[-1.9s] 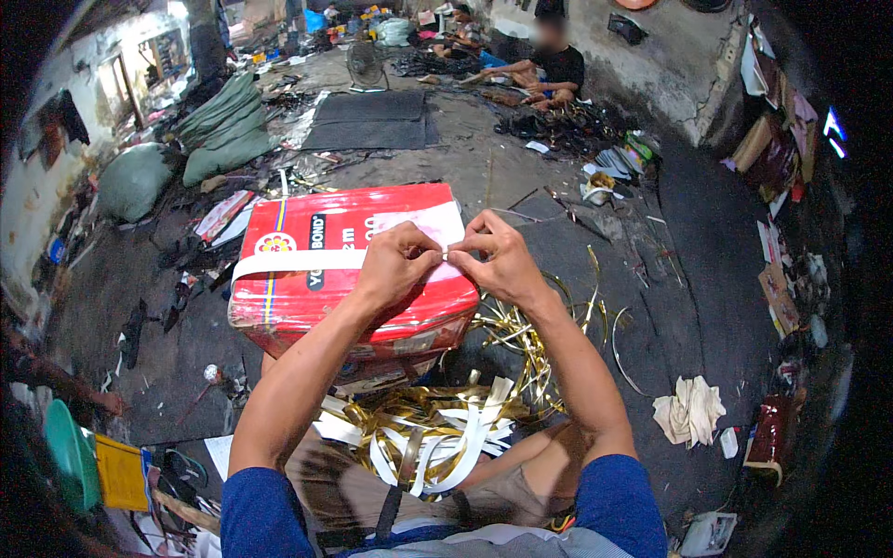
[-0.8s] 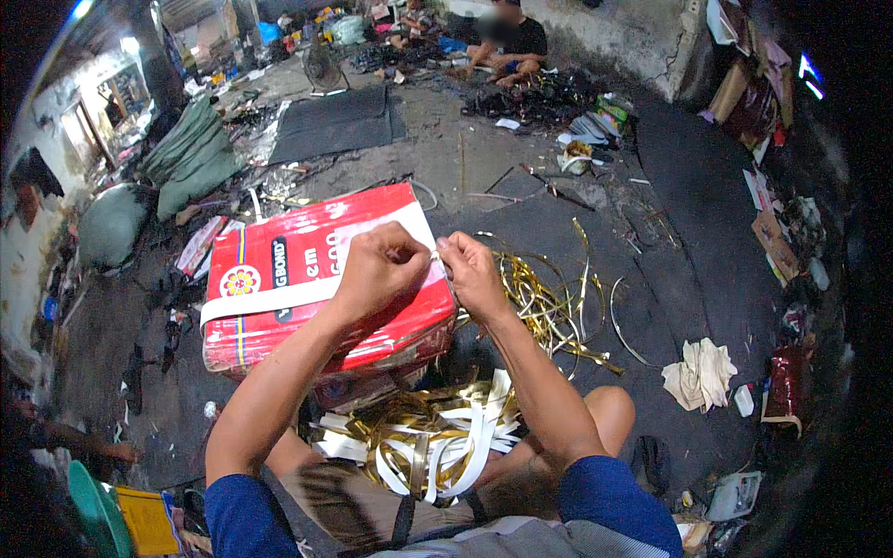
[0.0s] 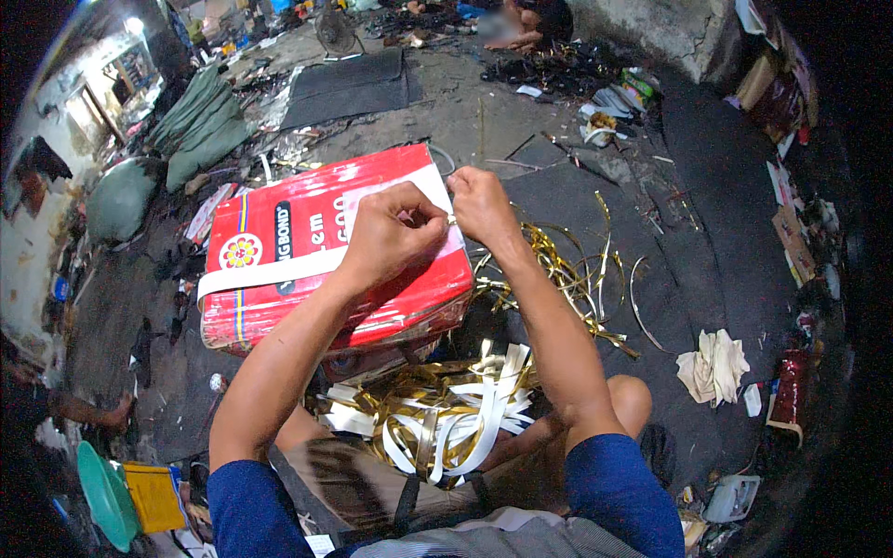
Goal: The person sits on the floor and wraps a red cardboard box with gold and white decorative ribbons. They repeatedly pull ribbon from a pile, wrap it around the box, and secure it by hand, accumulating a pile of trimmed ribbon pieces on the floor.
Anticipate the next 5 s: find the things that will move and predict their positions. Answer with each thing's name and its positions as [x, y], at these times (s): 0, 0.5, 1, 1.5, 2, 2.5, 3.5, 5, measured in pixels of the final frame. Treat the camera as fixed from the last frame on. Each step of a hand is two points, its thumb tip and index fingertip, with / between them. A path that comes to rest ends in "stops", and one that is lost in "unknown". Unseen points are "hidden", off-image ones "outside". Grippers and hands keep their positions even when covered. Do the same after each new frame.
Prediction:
gold and white ribbon strip: [315, 262] [327, 256] [457, 250] [462, 276] [455, 284] [517, 299] hidden hidden
gold and white ribbon strip: hidden hidden hidden hidden hidden hidden [463, 342] [286, 264]
left hand: [440, 220]/[433, 222] [436, 214]/[431, 217] [435, 215]/[435, 218] [435, 224]/[446, 221] [418, 244]/[440, 220] [458, 249]/[475, 204] [369, 399]/[355, 351] [425, 236]/[422, 227]
right hand: [448, 178]/[451, 190] [472, 244]/[473, 251] [480, 301]/[485, 300] [488, 321]/[493, 317] [501, 322]/[508, 316] [510, 324]/[516, 330] [531, 358]/[540, 310] [445, 232]/[444, 219]

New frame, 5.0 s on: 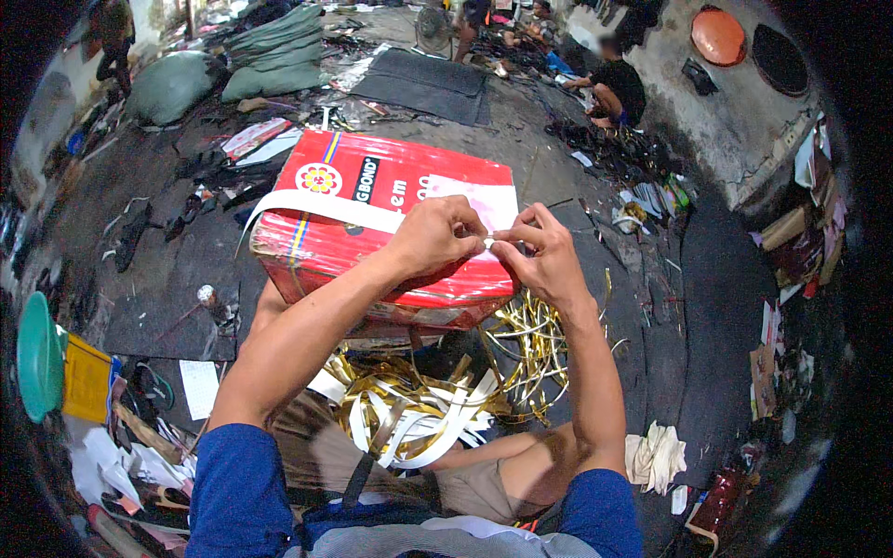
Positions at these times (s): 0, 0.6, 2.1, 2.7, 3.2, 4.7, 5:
gold and white ribbon strip: [349, 212] [350, 213] [375, 226] [470, 274] [469, 287] [520, 312] hidden
left hand: [481, 241]/[479, 233] [474, 230]/[472, 226] [495, 232]/[490, 231] [496, 233]/[494, 232] [488, 237]/[500, 232] [510, 271]/[519, 224] [465, 363]/[493, 346]
right hand: [499, 245]/[502, 234] [498, 235]/[505, 232] [486, 260]/[483, 266] [470, 313]/[468, 320] [466, 337]/[465, 341] [517, 354]/[507, 354] [415, 373]/[414, 369]

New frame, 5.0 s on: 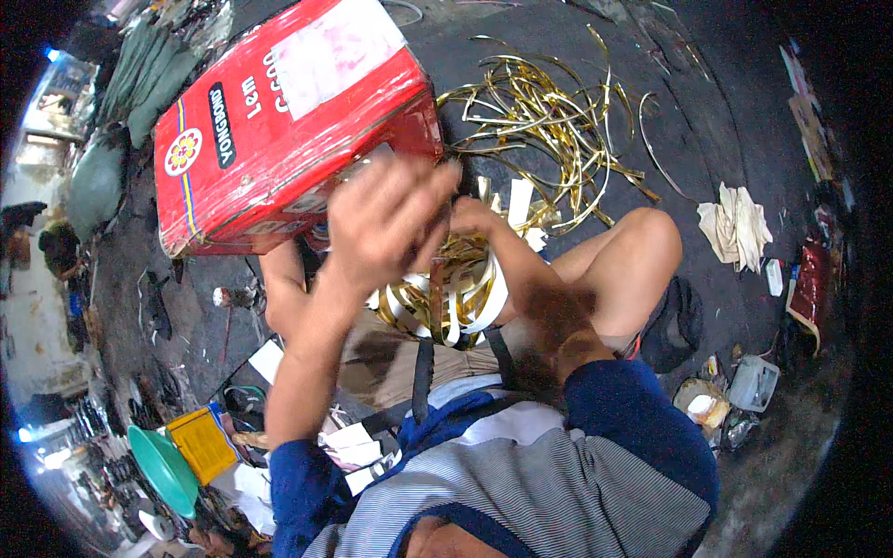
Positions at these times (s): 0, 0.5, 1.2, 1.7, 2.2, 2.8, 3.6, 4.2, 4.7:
gold and white ribbon strip: hidden [436, 281] [321, 181] [216, 146] [228, 132] [229, 133] [244, 132] [258, 126] [260, 133]
left hand: [441, 204]/[456, 166] [447, 303]/[419, 291] [255, 301]/[240, 277] [317, 65]/[295, 35] [372, 58]/[368, 55] [367, 52]/[360, 53] [395, 35]/[386, 37] [404, 29]/[397, 32] [388, 39]/[385, 38]
right hand: [448, 223]/[447, 218] [442, 267]/[431, 257] [416, 93]/[433, 101] [367, 46]/[370, 28] [393, 49]/[395, 37] [394, 42]/[397, 31] [404, 17]/[426, 38] outside/[428, 10] [406, 5]/[411, 21]

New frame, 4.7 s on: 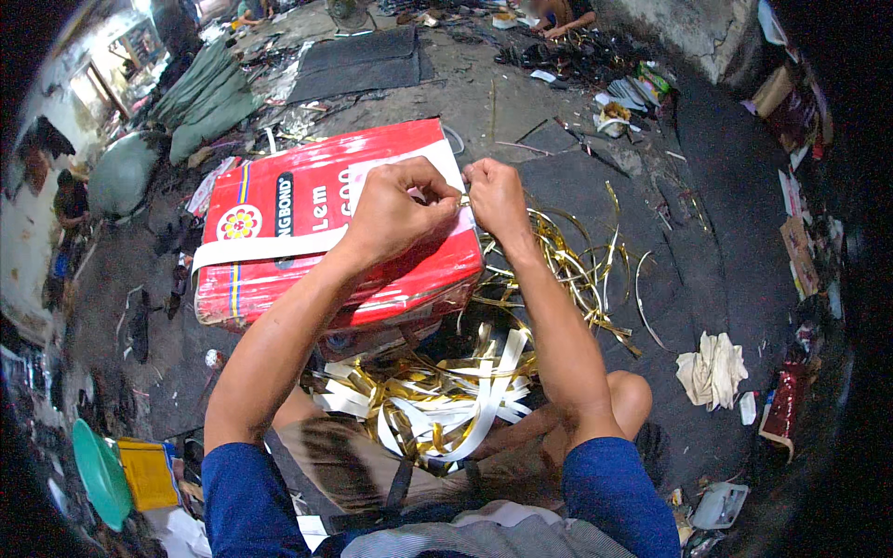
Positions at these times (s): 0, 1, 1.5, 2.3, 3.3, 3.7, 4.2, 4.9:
gold and white ribbon strip: [315, 243] [465, 242] [467, 255] [496, 298] [517, 249] [468, 199] [468, 212] [492, 270]
left hand: [451, 202]/[447, 199] [446, 200]/[446, 202] [446, 206]/[449, 201] [410, 213]/[420, 203] [354, 307]/[354, 326] [429, 173]/[428, 183] [441, 224]/[445, 216] [436, 243]/[457, 198]
right hand: [467, 164]/[466, 178] [486, 279]/[488, 282] [491, 300]/[497, 296] [517, 316]/[527, 311] [682, 159]/[685, 167] [468, 176]/[484, 206] [459, 195]/[481, 216] [467, 198]/[468, 216]

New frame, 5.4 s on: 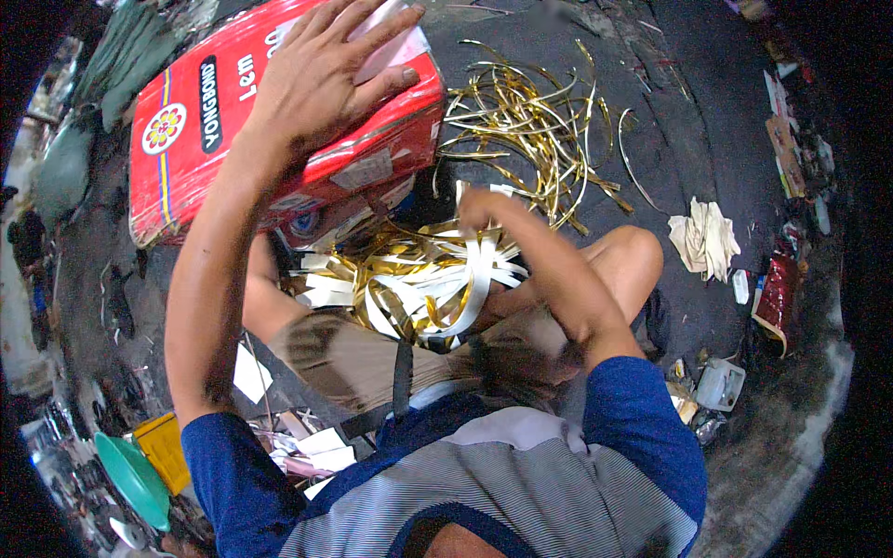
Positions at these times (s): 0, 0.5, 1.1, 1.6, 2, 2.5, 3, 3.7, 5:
gold and white ribbon strip: hidden [414, 278] [250, 145] [220, 122] [224, 120] [227, 118] [226, 121] [241, 119] [407, 100]
left hand: [401, 74]/[411, 13] [408, 286]/[418, 241] [135, 235]/[140, 243] [377, 49]/[363, 24] [382, 53]/[375, 47] [381, 48]/[371, 47] [373, 44]/[370, 42] [413, 26]/[406, 30] [396, 37]/[392, 38]
right hand: [459, 217]/[467, 205] [425, 277]/[426, 273] [424, 82]/[433, 85] [389, 40]/[390, 22] [404, 47]/[406, 33] [405, 39]/[408, 28] [404, 27]/[418, 18] outside/[439, 29] [444, 147]/[448, 151]

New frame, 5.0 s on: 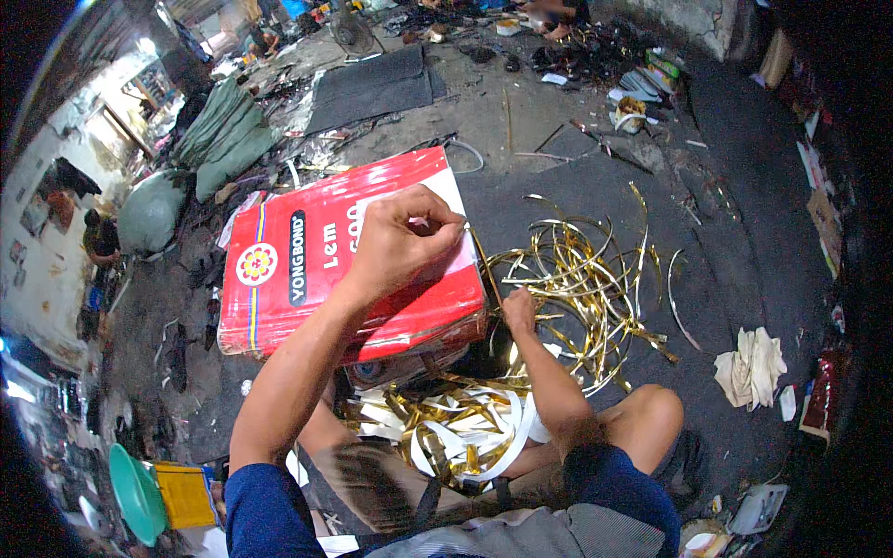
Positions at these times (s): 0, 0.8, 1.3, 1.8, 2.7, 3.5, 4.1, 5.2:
gold and white ribbon strip: [483, 261] [497, 274] [531, 272] [603, 296] hidden hidden hidden hidden
gold and white ribbon strip: hidden hidden hidden hidden [449, 441] [370, 318] [303, 262] [309, 254]
left hand: [470, 223]/[467, 223] [454, 232]/[466, 225] [486, 225]/[500, 214] [468, 254]/[484, 211] [435, 456]/[433, 416] [253, 389]/[263, 396] [431, 231]/[425, 196] [452, 225]/[451, 221]
right hand: [515, 300]/[519, 305] [530, 310]/[538, 311] [562, 305]/[569, 308] [624, 314]/[630, 313] [467, 466]/[460, 440] [539, 200]/[546, 204] [452, 229]/[456, 196] [474, 218]/[486, 209]

